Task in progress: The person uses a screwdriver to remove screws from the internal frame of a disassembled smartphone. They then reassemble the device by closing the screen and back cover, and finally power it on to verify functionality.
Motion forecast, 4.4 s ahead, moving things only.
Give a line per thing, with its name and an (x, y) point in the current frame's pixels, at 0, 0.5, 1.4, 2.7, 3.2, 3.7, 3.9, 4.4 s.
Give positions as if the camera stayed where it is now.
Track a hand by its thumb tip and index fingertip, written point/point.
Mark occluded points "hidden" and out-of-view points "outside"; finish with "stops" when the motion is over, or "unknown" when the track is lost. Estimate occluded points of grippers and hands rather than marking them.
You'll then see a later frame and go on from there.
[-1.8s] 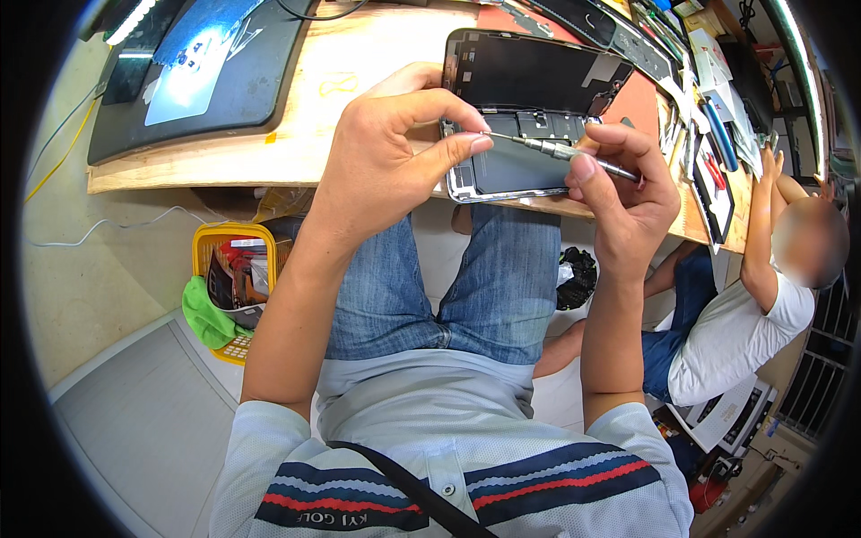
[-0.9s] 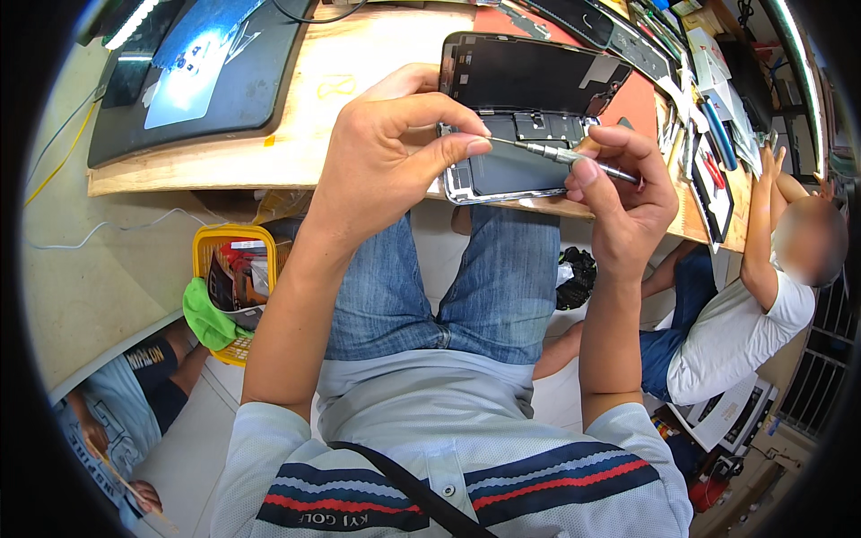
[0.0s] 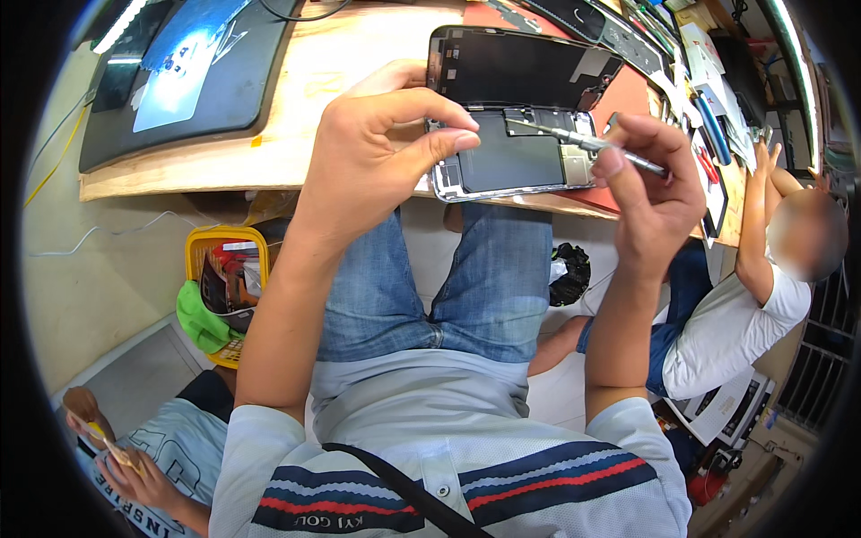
silver precision screwdriver: (587, 141) (603, 125) (566, 112) (603, 109) (588, 139) (565, 143) stops
left hand: (465, 141)/(469, 122) (464, 130)/(466, 114) (470, 148)/(471, 125) (489, 159)/(479, 138) (470, 159)/(460, 138) (473, 165)/(464, 138) stops
right hand: (597, 154)/(617, 116) (610, 133)/(599, 80) (587, 113)/(550, 70) (588, 107)/(581, 73) (591, 139)/(599, 95) (570, 148)/(576, 95) stops

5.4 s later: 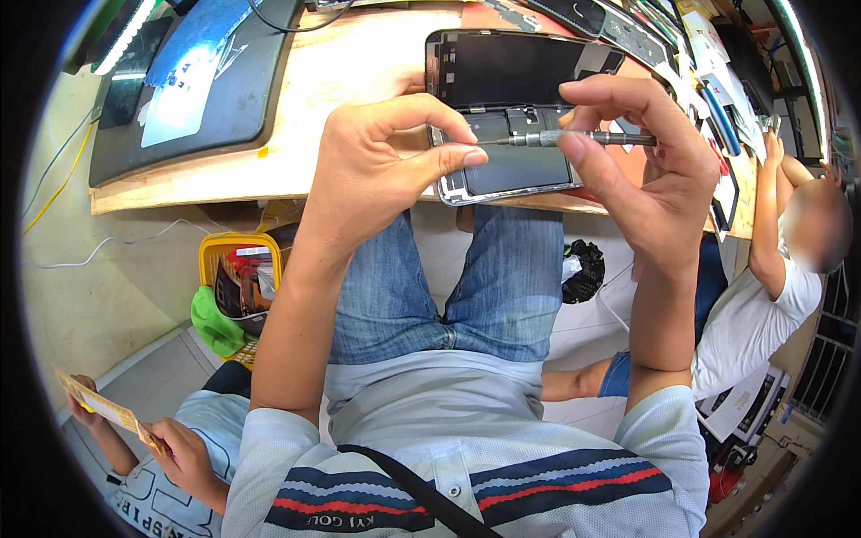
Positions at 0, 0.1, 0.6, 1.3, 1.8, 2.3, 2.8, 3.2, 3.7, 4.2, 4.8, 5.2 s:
silver precision screwdriver: (565, 139) (565, 138) (653, 107) (646, 106) (651, 111) (651, 117) (646, 113) (647, 113) (650, 112) (645, 109) stops
left hand: (484, 168)/(470, 142) (484, 168)/(469, 140) (477, 166)/(466, 112) (470, 157)/(461, 109) (464, 107)/(440, 26) (459, 95)/(435, 56) (456, 91)/(432, 52) (457, 91)/(433, 52) (458, 91)/(430, 50) (458, 90)/(433, 53) stops
right hand: (566, 145)/(568, 89) (565, 146)/(567, 90) (651, 118)/(650, 62) (650, 115)/(633, 62) (659, 123)/(649, 71) (653, 128)/(649, 79) (647, 124)/(639, 76) (647, 125)/(639, 77) (649, 110)/(648, 74) (646, 108)/(644, 71) (650, 107)/(644, 67) (646, 106)/(638, 65)

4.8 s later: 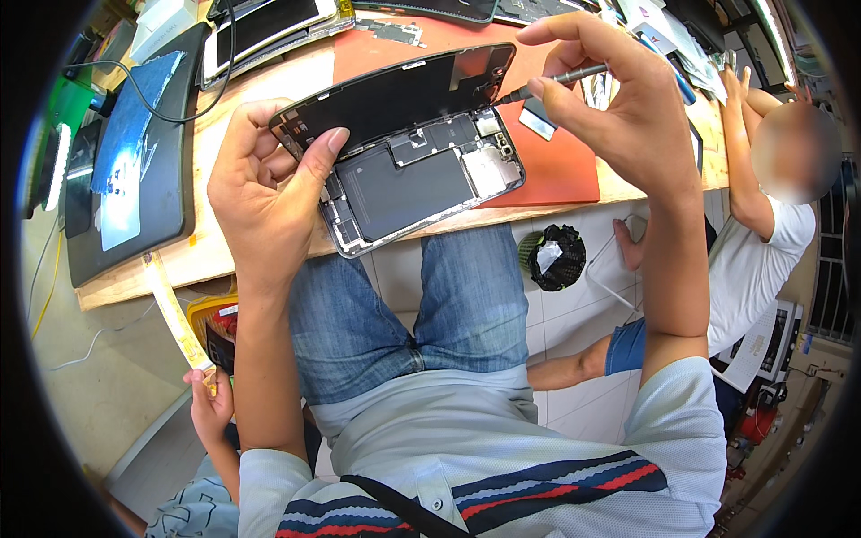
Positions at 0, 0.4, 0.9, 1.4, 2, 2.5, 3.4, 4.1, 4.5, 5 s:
silver precision screwdriver: (546, 83) (542, 83) (542, 81) (540, 80) (538, 59) (525, 45) (517, 57) (442, 226) (436, 217) (476, 175)
left hand: (336, 133)/(304, 106) (337, 134)/(305, 107) (338, 133)/(306, 108) (338, 133)/(307, 110) (339, 131)/(309, 110) (338, 130)/(310, 105) (358, 128)/(329, 97) (322, 128)/(288, 65) (325, 129)/(304, 67) (357, 148)/(347, 114)
right hand: (553, 84)/(533, 40) (547, 84)/(525, 40) (547, 83)/(524, 39) (537, 85)/(512, 35) (504, 60)/(500, 24) (505, 49)/(490, 21) (505, 59)/(494, 30) (446, 233)/(447, 186) (439, 223)/(442, 179) (489, 181)/(502, 134)

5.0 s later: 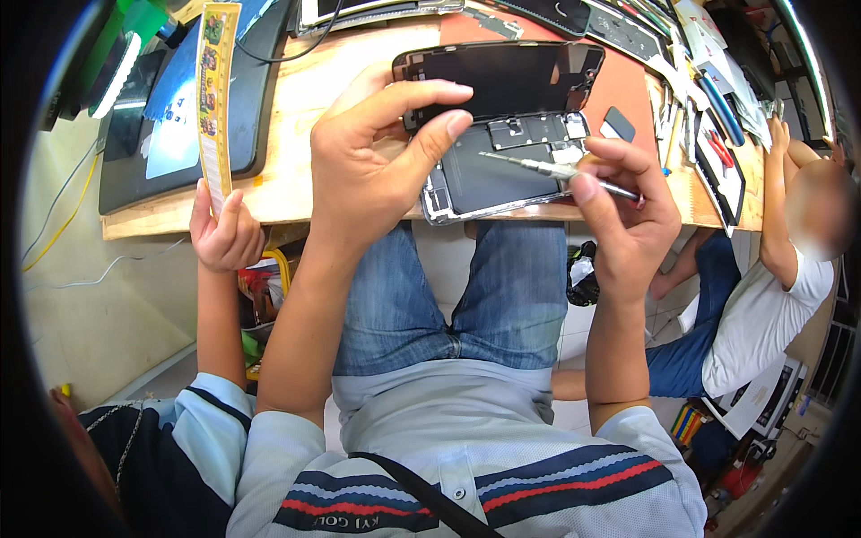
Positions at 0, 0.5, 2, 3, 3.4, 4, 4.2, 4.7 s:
silver precision screwdriver: (562, 172) (562, 155) (583, 140) (603, 120) (583, 107) (594, 127) (540, 196) (524, 191)
left hand: (460, 123)/(458, 90) (476, 149)/(470, 121) (475, 154)/(466, 110) (453, 125)/(460, 90) (443, 112)/(452, 84) (441, 100)/(456, 77) stops
right hand: (574, 180)/(591, 141) (578, 159)/(590, 126) (587, 145)/(601, 93) (615, 121)/(581, 77) (602, 119)/(597, 86) (596, 129)/(596, 91) (547, 195)/(554, 157) (527, 197)/(535, 162)

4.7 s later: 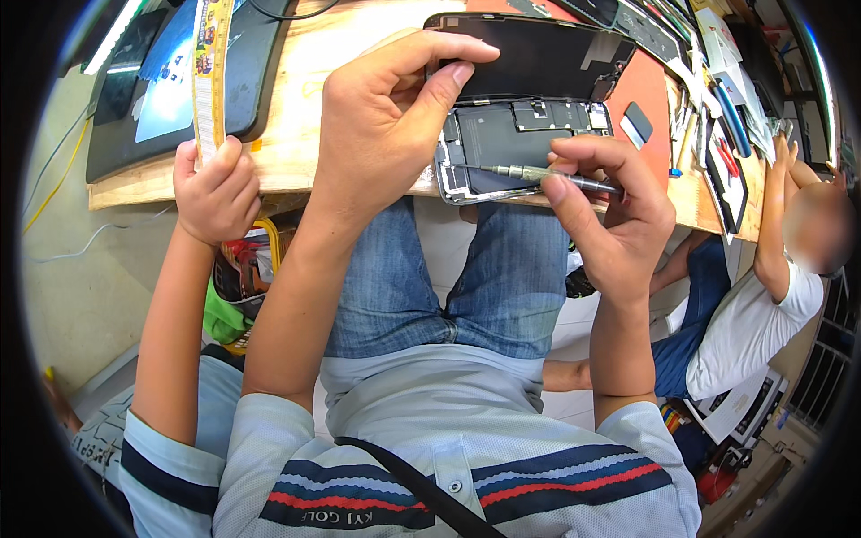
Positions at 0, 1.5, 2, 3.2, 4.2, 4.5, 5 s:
silver precision screwdriver: (543, 176) (551, 168) (552, 167) (552, 167) (558, 156) stops
left hand: (468, 73)/(487, 49) (462, 94)/(476, 76) (447, 132)/(466, 117) (435, 142)/(465, 123) (458, 160)/(465, 132) (464, 151)/(463, 129) (466, 152)/(459, 133)
right hand: (546, 182)/(557, 147) (549, 175)/(561, 135) (554, 173)/(565, 131) (555, 172)/(567, 130) (567, 168)/(584, 120) (566, 163)/(587, 115) (566, 163)/(588, 114)

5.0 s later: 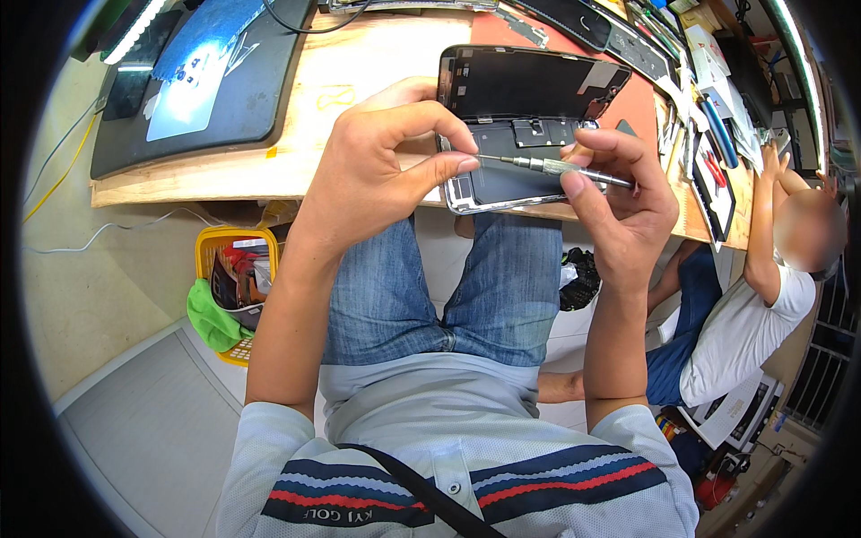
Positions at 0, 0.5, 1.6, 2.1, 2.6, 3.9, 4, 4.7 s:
silver precision screwdriver: (554, 167) (554, 168) (554, 168) (595, 157) (640, 138) (627, 127) (626, 129) (616, 136)
left hand: (469, 166)/(463, 148) (465, 168)/(460, 147) (470, 169)/(458, 149) (458, 184)/(459, 138) (470, 183)/(469, 130) (465, 172)/(466, 133) (464, 171)/(465, 132) (469, 160)/(468, 131)
right hand: (561, 176)/(581, 131) (562, 175)/(580, 132) (561, 175)/(580, 132) (601, 164)/(614, 119) (652, 149)/(639, 99) (628, 109)/(627, 97) (625, 112)/(624, 100) (624, 131)/(626, 97)

